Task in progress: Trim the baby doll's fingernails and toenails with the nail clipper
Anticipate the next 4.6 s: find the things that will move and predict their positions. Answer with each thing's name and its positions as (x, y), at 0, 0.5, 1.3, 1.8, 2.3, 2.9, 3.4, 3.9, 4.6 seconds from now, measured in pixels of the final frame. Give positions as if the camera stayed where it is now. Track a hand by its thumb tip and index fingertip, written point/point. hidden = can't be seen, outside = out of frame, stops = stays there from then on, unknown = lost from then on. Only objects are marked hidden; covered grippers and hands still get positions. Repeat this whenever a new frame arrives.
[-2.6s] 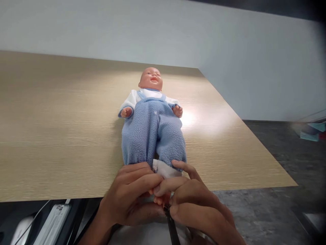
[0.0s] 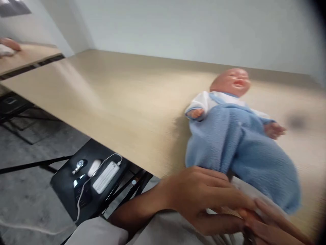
metal nail clipper: hidden hidden (292, 235) (286, 225) (246, 201) (285, 207) (260, 208) (269, 219) (305, 243)
baby doll in blue overalls: (239, 140) (219, 130) (221, 138) (221, 137) (222, 137) (222, 137) (220, 137) (224, 137) (229, 136)
left hand: (243, 223)/(246, 213) (230, 212)/(242, 200) (233, 220)/(240, 223) (229, 215)/(227, 221) (222, 213)/(242, 226) (229, 226)/(237, 220) (199, 199)/(220, 217) (209, 204)/(224, 223) (222, 196)/(235, 203)

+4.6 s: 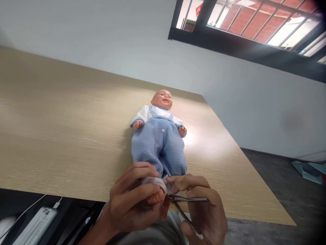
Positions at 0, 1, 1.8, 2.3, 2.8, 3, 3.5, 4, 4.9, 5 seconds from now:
metal nail clipper: (187, 201) hidden hidden (168, 214) (165, 218) (164, 218) (160, 218) (162, 217) (167, 216) (168, 216)
left hand: (157, 190)/(161, 192) (161, 192)/(162, 188) (159, 192)/(162, 189) (157, 191)/(162, 190) (162, 195)/(162, 190) (163, 197)/(161, 190) (160, 195)/(163, 192) (159, 191)/(163, 189) (156, 192)/(157, 186) (153, 191)/(154, 186)

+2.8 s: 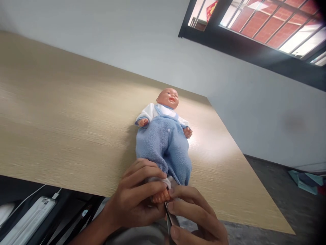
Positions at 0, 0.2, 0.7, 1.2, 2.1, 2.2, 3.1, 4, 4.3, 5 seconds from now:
metal nail clipper: (170, 218) (169, 219) (165, 218) (168, 218) (173, 217) (175, 217) (193, 192) (183, 143) (185, 142) (195, 192)
left hand: (167, 195)/(168, 190) (168, 197)/(167, 190) (165, 195)/(169, 192) (163, 191)/(169, 189) (161, 192)/(163, 186) (158, 190)/(159, 185) (158, 182)/(161, 180) (169, 170)/(170, 164) (167, 170)/(168, 163) (155, 172)/(161, 164)
right hand: (168, 227)/(173, 235) (168, 220)/(170, 233) (168, 218)/(163, 225) unknown

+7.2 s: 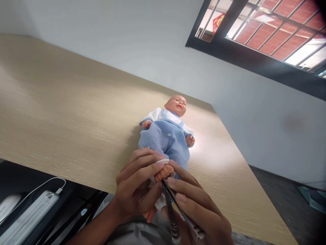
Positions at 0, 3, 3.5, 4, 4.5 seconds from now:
metal nail clipper: (177, 206) (159, 204) (199, 209) (188, 179) (195, 179)
baby doll in blue overalls: (166, 143) (165, 143) (167, 143) (171, 144) (171, 148)
left hand: (160, 176)/(167, 165) (159, 203)/(165, 164) (161, 177)/(170, 161) (153, 188)/(164, 176) (159, 203)/(165, 196)
right hand: (168, 204)/(174, 201) (165, 202)/(155, 209) (180, 203)/(197, 199) (178, 181)/(185, 174) (187, 180)/(190, 174)

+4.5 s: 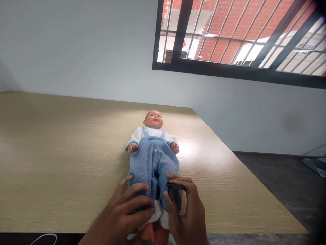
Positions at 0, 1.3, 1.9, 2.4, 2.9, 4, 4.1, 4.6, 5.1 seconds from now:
metal nail clipper: (176, 187) (148, 129) (145, 135) (142, 137) (140, 133) (140, 141) (140, 141) (143, 136) (145, 134)
left hand: (151, 226)/(154, 215) (142, 139)/(137, 140) (139, 137)/(140, 136) (141, 139)/(140, 134) (141, 139)/(139, 134) (141, 138)/(138, 133) (141, 138)/(139, 133) (141, 138)/(139, 134) (139, 137)/(139, 136)
right hand: (170, 191)/(171, 184) (147, 133)/(149, 124) (145, 141)/(141, 134) (143, 139)/(140, 137) (140, 137)/(138, 137) (142, 141)/(133, 137) (142, 141)/(133, 140) (142, 140)/(138, 135) (141, 140)/(142, 128)

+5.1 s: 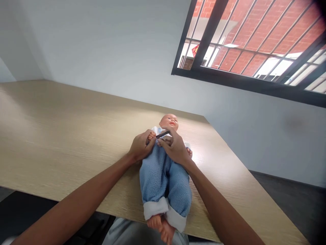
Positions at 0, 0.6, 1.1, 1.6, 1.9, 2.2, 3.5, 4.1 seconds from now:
metal nail clipper: (163, 135) (163, 135) (160, 137) (159, 143) (156, 140) hidden (155, 143) (158, 142)
right hand: (159, 140)/(160, 129) (159, 140)/(166, 131) (158, 144)/(158, 135) (160, 144)/(156, 143) (161, 145)/(154, 145) (161, 144)/(152, 145) (161, 145)/(154, 147) (159, 146)/(154, 140)

